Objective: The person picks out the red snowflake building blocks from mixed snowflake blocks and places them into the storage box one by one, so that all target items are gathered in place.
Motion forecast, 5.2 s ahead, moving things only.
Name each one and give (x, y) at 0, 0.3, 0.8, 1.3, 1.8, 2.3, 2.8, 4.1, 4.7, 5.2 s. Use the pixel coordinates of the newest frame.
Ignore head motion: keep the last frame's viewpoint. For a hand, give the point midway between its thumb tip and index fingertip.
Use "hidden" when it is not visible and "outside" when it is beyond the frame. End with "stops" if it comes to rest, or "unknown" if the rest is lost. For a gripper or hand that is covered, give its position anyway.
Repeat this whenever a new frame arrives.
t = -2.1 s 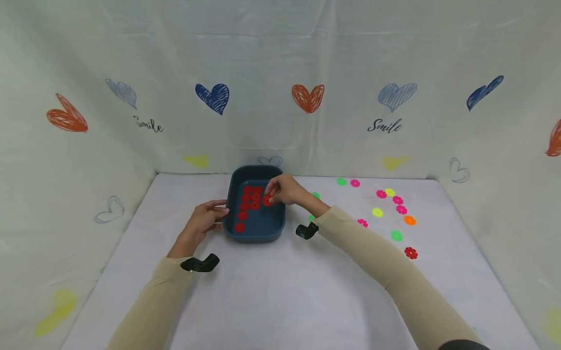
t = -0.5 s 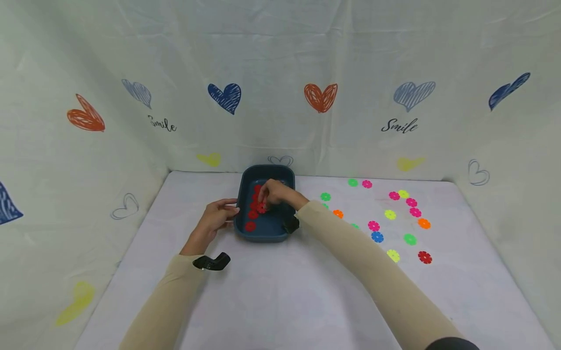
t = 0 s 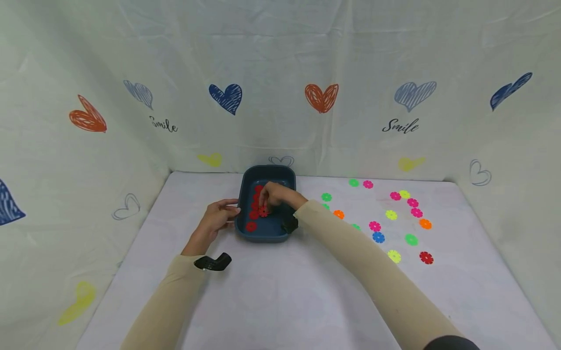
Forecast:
right hand: (262, 210) (262, 211) (262, 212) (263, 211) (275, 207) (299, 203) (325, 203) (401, 227) (432, 244) (431, 250)

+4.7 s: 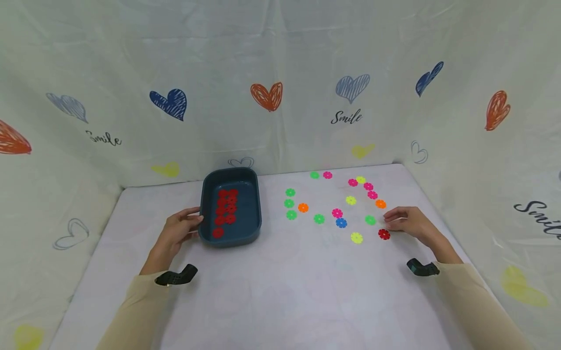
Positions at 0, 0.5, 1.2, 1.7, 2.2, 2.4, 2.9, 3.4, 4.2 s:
red snowflake block: (384, 234) (384, 234) (383, 234) (383, 232) (385, 236) (385, 236) (374, 222) (346, 205) (300, 196)
right hand: (385, 223) (385, 229) (382, 235) (382, 236) (385, 236) (387, 235) (375, 223) (346, 205) (300, 195)

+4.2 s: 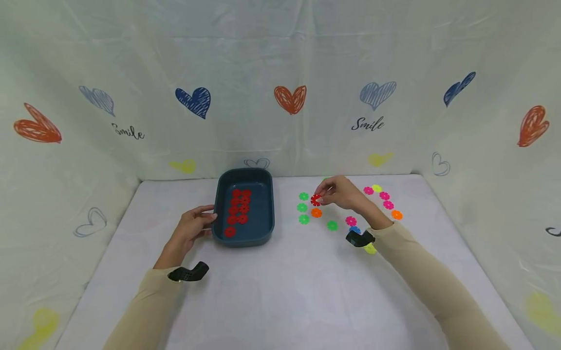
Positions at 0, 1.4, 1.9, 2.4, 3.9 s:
red snowflake block: (316, 200) (254, 204) (243, 209) (239, 215) (244, 226)
right hand: (316, 200) (252, 202) (240, 209) (235, 214) (239, 224)

